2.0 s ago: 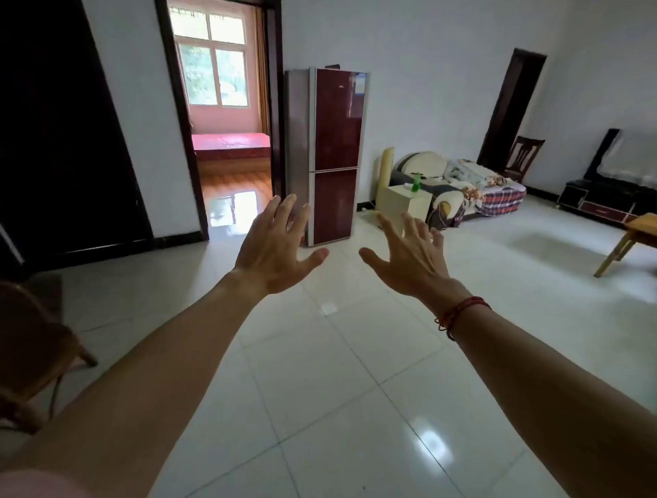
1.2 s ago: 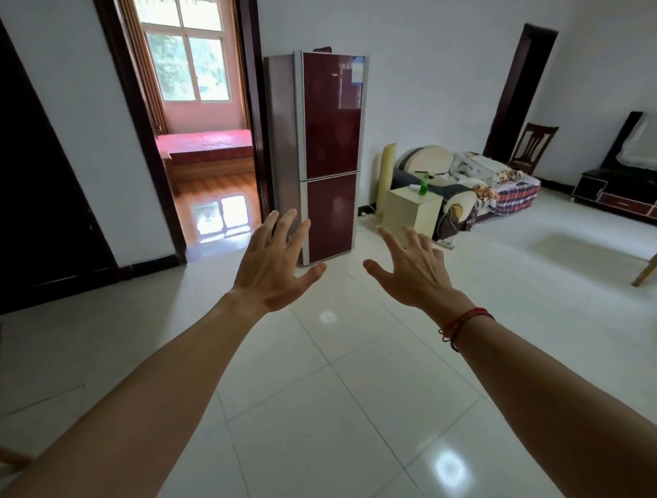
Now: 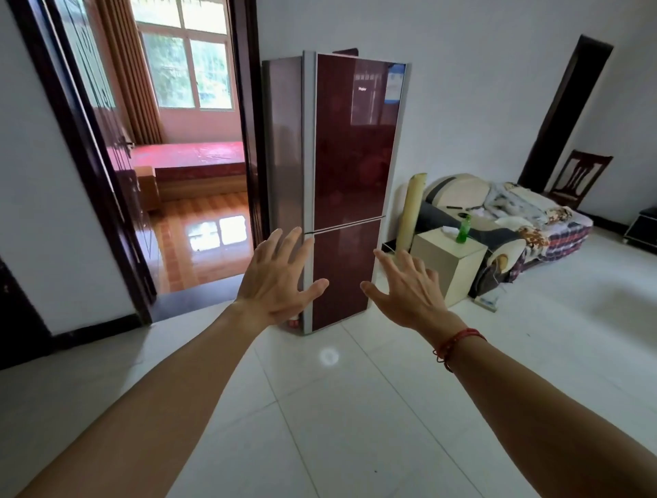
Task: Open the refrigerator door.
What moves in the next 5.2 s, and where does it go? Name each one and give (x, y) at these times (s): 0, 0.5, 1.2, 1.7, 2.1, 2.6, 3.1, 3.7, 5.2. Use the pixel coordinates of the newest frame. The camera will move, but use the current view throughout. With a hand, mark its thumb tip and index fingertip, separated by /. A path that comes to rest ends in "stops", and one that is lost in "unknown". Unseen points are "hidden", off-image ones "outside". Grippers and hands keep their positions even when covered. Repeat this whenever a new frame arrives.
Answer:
maroon upper refrigerator door: (354, 144) (354, 144) (354, 144) (354, 144) (354, 144) (354, 144) (355, 138) (359, 134) (402, 152)
left hand: (324, 277)/(307, 241) (320, 223)/(308, 202) (320, 184)/(310, 170) (309, 156)/(302, 143) (312, 152)/(304, 138) (312, 121)/(302, 114) (308, 112)/(305, 111) (316, 116)/(312, 111) (366, 159)/(370, 157)
right hand: (363, 282)/(378, 247) (342, 226)/(353, 205) (335, 188)/(340, 173) (322, 159)/(329, 145) (322, 153)/(329, 137) (315, 151)/(326, 134) (309, 153)/(323, 133) (314, 158)/(330, 136) (399, 174)/(410, 156)

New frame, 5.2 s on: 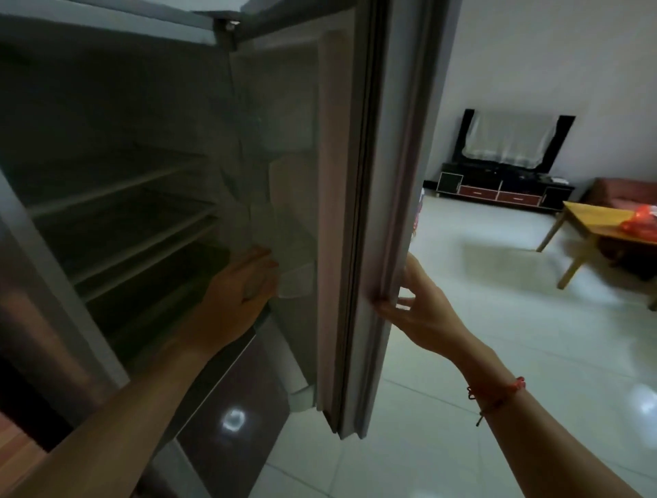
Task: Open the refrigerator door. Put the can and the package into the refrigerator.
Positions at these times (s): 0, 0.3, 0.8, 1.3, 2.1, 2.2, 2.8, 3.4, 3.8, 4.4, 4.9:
maroon upper refrigerator door: (323, 216) (336, 209) (346, 193) (345, 187) (339, 174) (340, 175) (344, 176) (365, 185) stops
left hand: (272, 280)/(275, 265) (319, 278)/(321, 257) (356, 270)/(368, 244) (370, 257)/(383, 231) (388, 234)/(401, 205) (389, 233)/(400, 204) (388, 226)/(389, 201) (331, 221)/(314, 189) (252, 221)/(223, 184) (212, 222)/(180, 181) (284, 207)/(260, 174)
right hand: (380, 303)/(386, 249) (423, 283)/(446, 233) (425, 268)/(456, 223) (435, 235)/(471, 206) (445, 190)/(465, 178) (443, 184)/(463, 175) (439, 183)/(461, 176) (373, 196)/(392, 167) (292, 207)/(304, 168) (264, 213)/(271, 166) (331, 206)/(340, 163)

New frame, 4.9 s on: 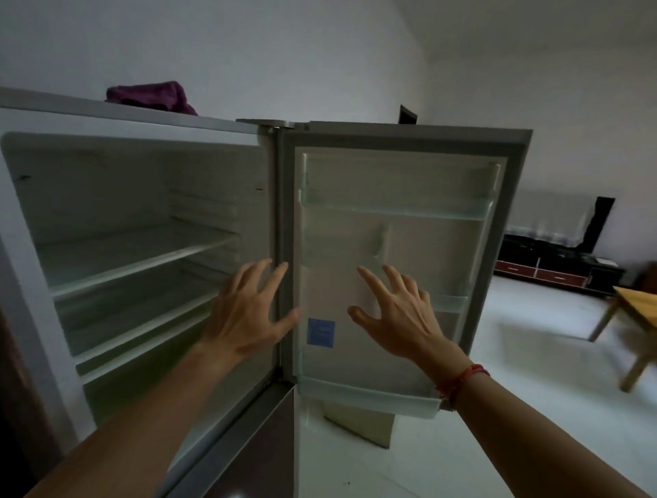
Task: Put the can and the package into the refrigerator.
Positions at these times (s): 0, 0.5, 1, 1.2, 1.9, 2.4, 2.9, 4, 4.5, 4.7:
left hand: (300, 308)/(281, 268) (385, 344)/(382, 296) (598, 456)/(583, 375) outside outside outside outside outside outside outside
right hand: (350, 306)/(363, 261) (443, 348)/(472, 301) outside outside outside outside outside outside outside outside

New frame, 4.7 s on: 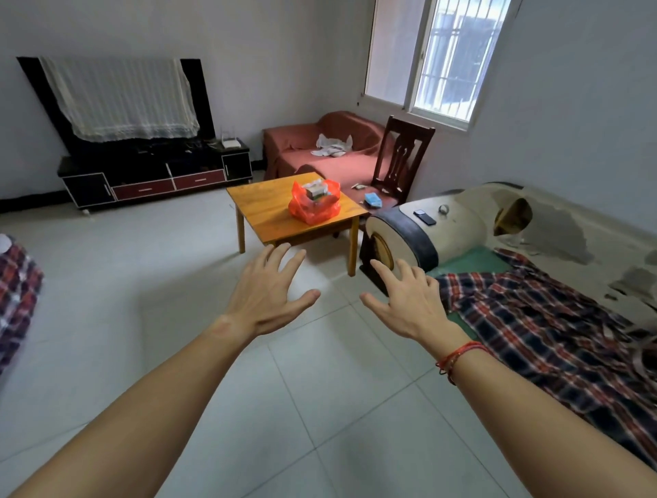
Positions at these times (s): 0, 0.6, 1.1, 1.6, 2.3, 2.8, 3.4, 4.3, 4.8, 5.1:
purple and blue can: hidden hidden hidden (307, 196) (307, 196) (307, 196) (308, 195) (307, 212) (310, 209) (312, 197)
left hand: (316, 287)/(300, 251) (342, 199)/(327, 185) (331, 174)/(320, 162) (320, 158)/(310, 151) (313, 157)/(303, 153) (311, 163)/(302, 161) (309, 182)/(306, 185) (309, 200)/(300, 202) (313, 198)/(298, 199) (317, 185)/(302, 187)
right hand: (363, 288)/(375, 256) (371, 205)/(376, 189) (351, 181)/(356, 168) (338, 162)/(343, 152) (327, 159)/(329, 153) (321, 166)/(323, 161) (316, 175)/(321, 175) (318, 187)/(319, 188) (324, 183)/(324, 182) (328, 172)/(327, 171)

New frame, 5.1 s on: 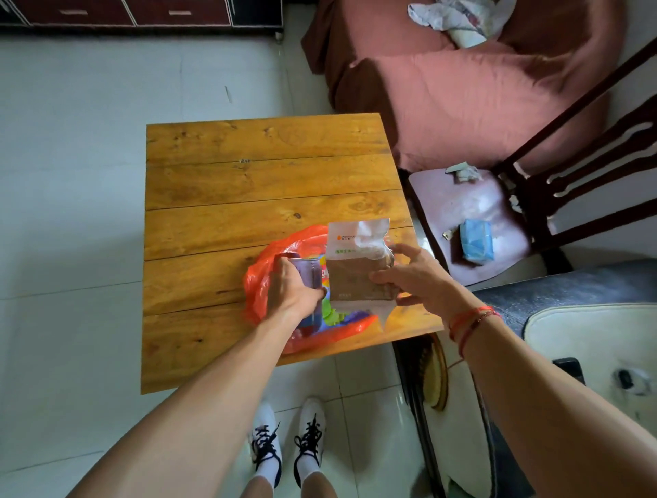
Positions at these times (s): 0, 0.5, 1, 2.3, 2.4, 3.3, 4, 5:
purple and blue can: (308, 291) (263, 213) hidden hidden hidden hidden hidden hidden
clear and white bread package: (359, 269) (375, 190) hidden hidden hidden hidden hidden hidden
left hand: (325, 289)/(285, 262) (299, 225)/(255, 186) unknown
right hand: (371, 278)/(378, 250) (398, 218)/(410, 167) unknown

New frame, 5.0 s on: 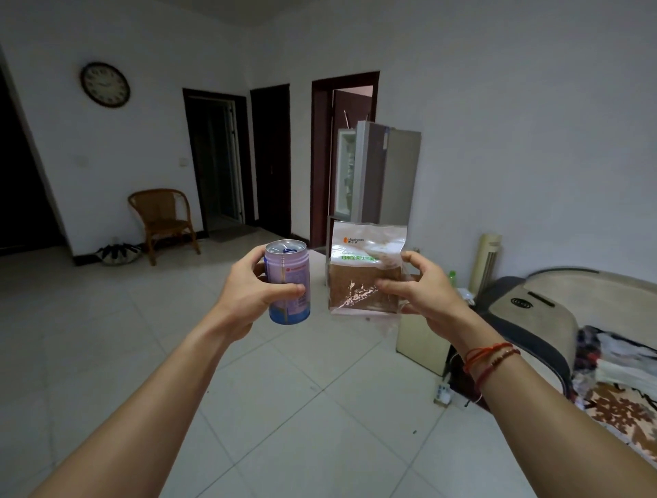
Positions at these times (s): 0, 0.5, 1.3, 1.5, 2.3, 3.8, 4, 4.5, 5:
purple and blue can: (287, 281) (302, 229) (273, 202) (271, 197) (279, 181) (318, 167) (327, 165) (341, 159) (356, 153)
clear and white bread package: (366, 271) (348, 224) (305, 200) (300, 195) (300, 181) (334, 170) (341, 168) (353, 162) (367, 155)
left hand: (303, 290)/(291, 251) (313, 235)/(302, 208) (280, 205)/(273, 189) (277, 201)/(271, 186) (283, 182)/(279, 173) (320, 170)/(321, 162) (328, 168)/(329, 161) (342, 161)/(343, 155) (357, 154)/(357, 149)
right hand: (373, 287)/(384, 258) (354, 231)/(360, 216) (309, 205)/(311, 195) (304, 200)/(307, 190) (302, 183)/(304, 177) (334, 172)/(338, 169) (340, 170)/(344, 166) (352, 164)/(356, 161) (366, 157)/(372, 154)

